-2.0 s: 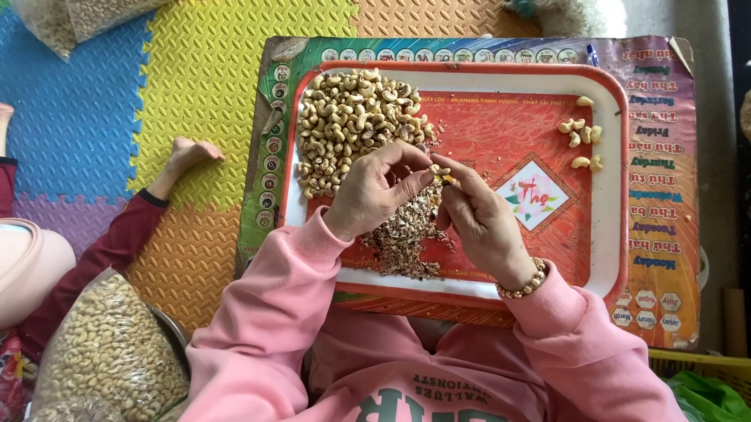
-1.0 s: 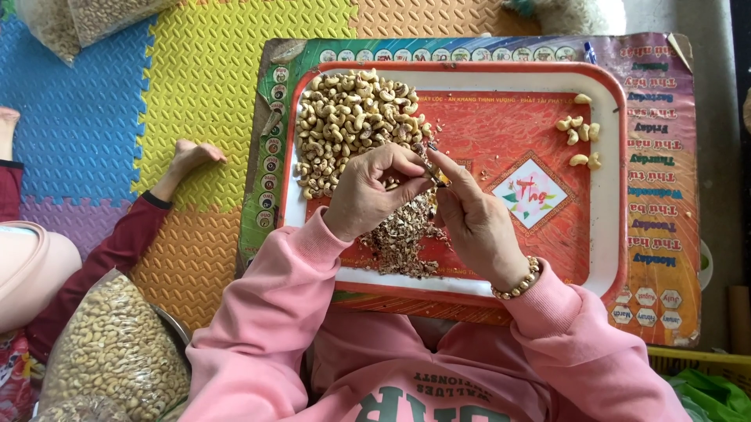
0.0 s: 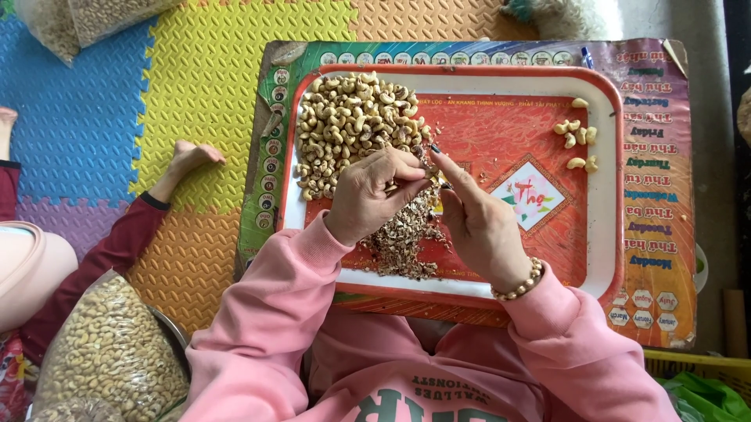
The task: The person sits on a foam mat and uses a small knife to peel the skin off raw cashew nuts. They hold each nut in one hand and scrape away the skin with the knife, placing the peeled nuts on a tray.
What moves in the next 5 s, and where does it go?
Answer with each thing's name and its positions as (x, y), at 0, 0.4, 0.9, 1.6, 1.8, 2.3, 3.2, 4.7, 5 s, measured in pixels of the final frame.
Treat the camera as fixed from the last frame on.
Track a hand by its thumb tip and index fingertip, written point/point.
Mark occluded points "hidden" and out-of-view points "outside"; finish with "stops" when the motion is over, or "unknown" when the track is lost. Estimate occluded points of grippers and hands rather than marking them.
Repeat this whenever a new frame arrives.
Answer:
small dark-handled knife: (441, 172) (442, 155) (440, 178) (445, 184) (443, 187) (471, 178) (492, 177) (437, 187) (437, 186)
cashew nut: (428, 173) (432, 173) (430, 172) (430, 168) (429, 168) (457, 178) (552, 138) stops
left hand: (428, 179)/(423, 177) (430, 182)/(423, 175) (427, 179)/(418, 171) (425, 175)/(422, 168) (425, 174)/(424, 169) (433, 188)/(429, 185) (352, 148)/(340, 150) (425, 185)/(424, 174) (424, 183)/(423, 173)
right hand: (448, 196)/(439, 156) (455, 189)/(437, 152) (440, 194)/(437, 149) (446, 193)/(443, 149) (443, 194)/(438, 154) (456, 181)/(458, 173) (474, 171)/(482, 148) (443, 197)/(432, 169) (443, 195)/(432, 171)

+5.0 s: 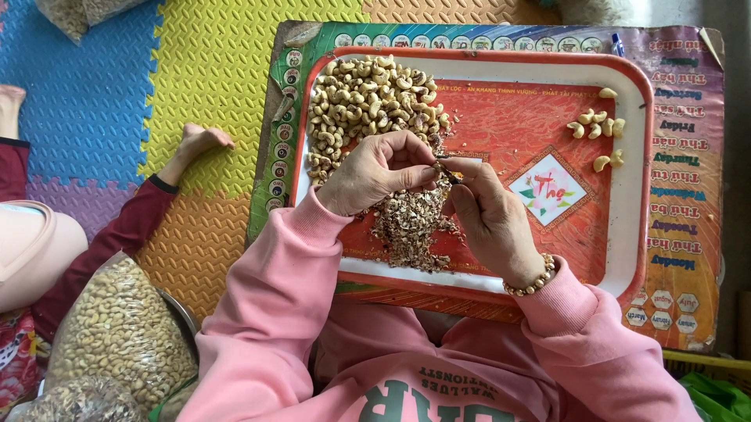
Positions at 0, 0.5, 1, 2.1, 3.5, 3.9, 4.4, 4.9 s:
small dark-handled knife: (451, 177) (457, 176) (452, 177) (450, 171) (451, 153) (454, 167) (456, 179) (455, 174)
right hand: (456, 186)/(445, 161) (461, 184)/(443, 161) (455, 185)/(449, 149) (455, 189)/(448, 153) (461, 182)/(450, 143) (458, 187)/(452, 147) (456, 190)/(451, 150) (459, 185)/(446, 149)

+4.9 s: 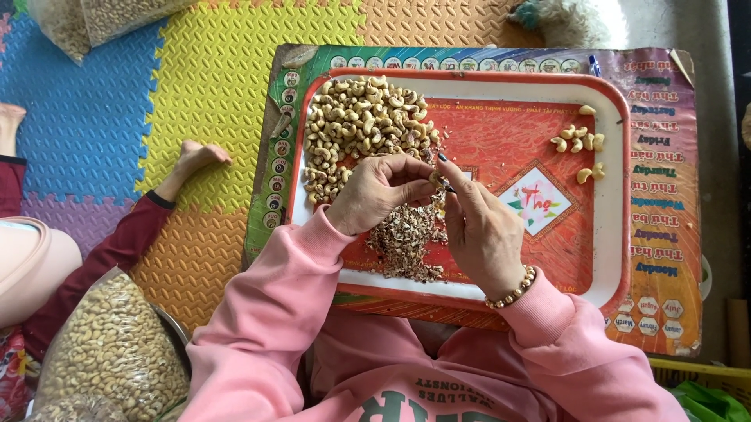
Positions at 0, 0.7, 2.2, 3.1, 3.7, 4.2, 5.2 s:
small dark-handled knife: (448, 184) (441, 163) (442, 198) (445, 190) stops

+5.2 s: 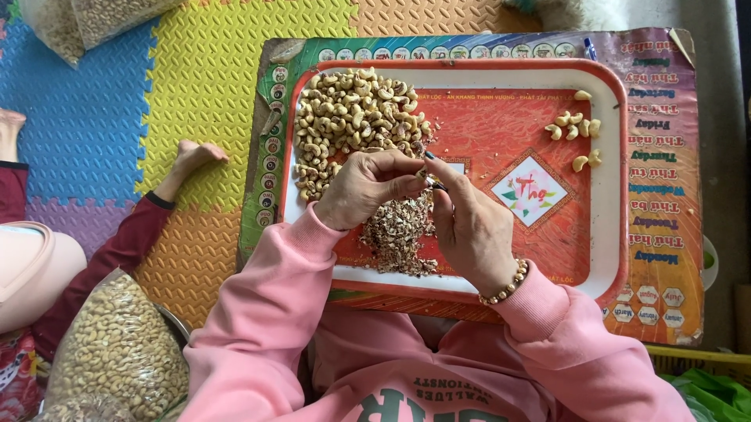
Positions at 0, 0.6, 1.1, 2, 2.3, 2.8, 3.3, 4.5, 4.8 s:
small dark-handled knife: (435, 181) (430, 162) (433, 165) (439, 188) (430, 167) (442, 175) (446, 186) (436, 181) (437, 181)

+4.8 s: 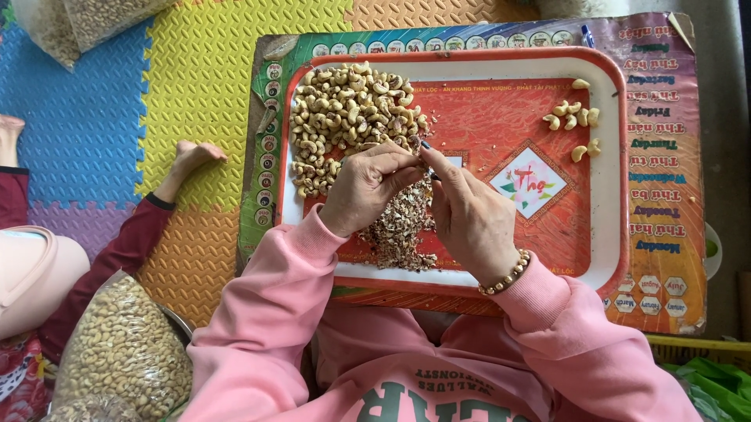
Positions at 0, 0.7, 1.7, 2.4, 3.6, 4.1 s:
small dark-handled knife: (433, 173) (436, 170) (437, 175) (433, 178) (451, 182) (444, 177)
left hand: (424, 170)/(429, 160) (420, 170)/(428, 168) (423, 175)/(428, 177) (420, 168)/(427, 160) (427, 171)/(425, 162) (418, 171)/(409, 159)

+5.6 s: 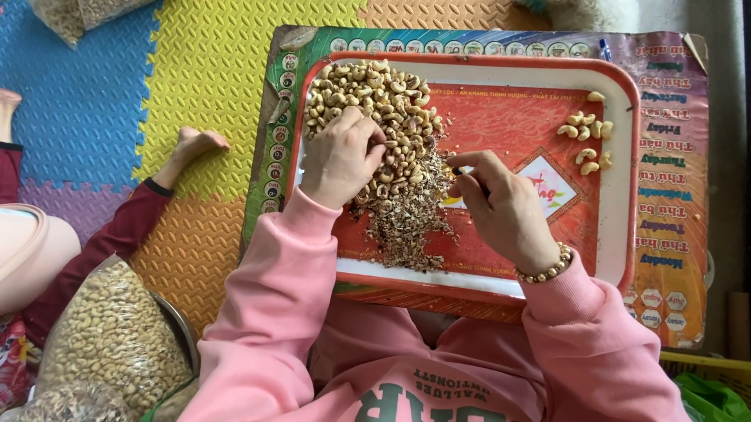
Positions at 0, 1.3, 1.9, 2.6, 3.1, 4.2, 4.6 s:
small dark-handled knife: (459, 173) (440, 181) (442, 183) (441, 181) (442, 181) (444, 180) (449, 180)
left hand: (382, 147)/(379, 145) (416, 165)/(419, 151) (416, 166)/(418, 161) (415, 170)/(417, 165) (415, 167)/(420, 162) (415, 159)/(422, 151) (423, 170)/(432, 150)
right hand: (462, 179)/(451, 159) (439, 191)/(432, 167) (438, 190)/(431, 165) (438, 190)/(431, 170) (443, 189)/(434, 162) (440, 187)/(433, 158) (443, 184)/(438, 156)

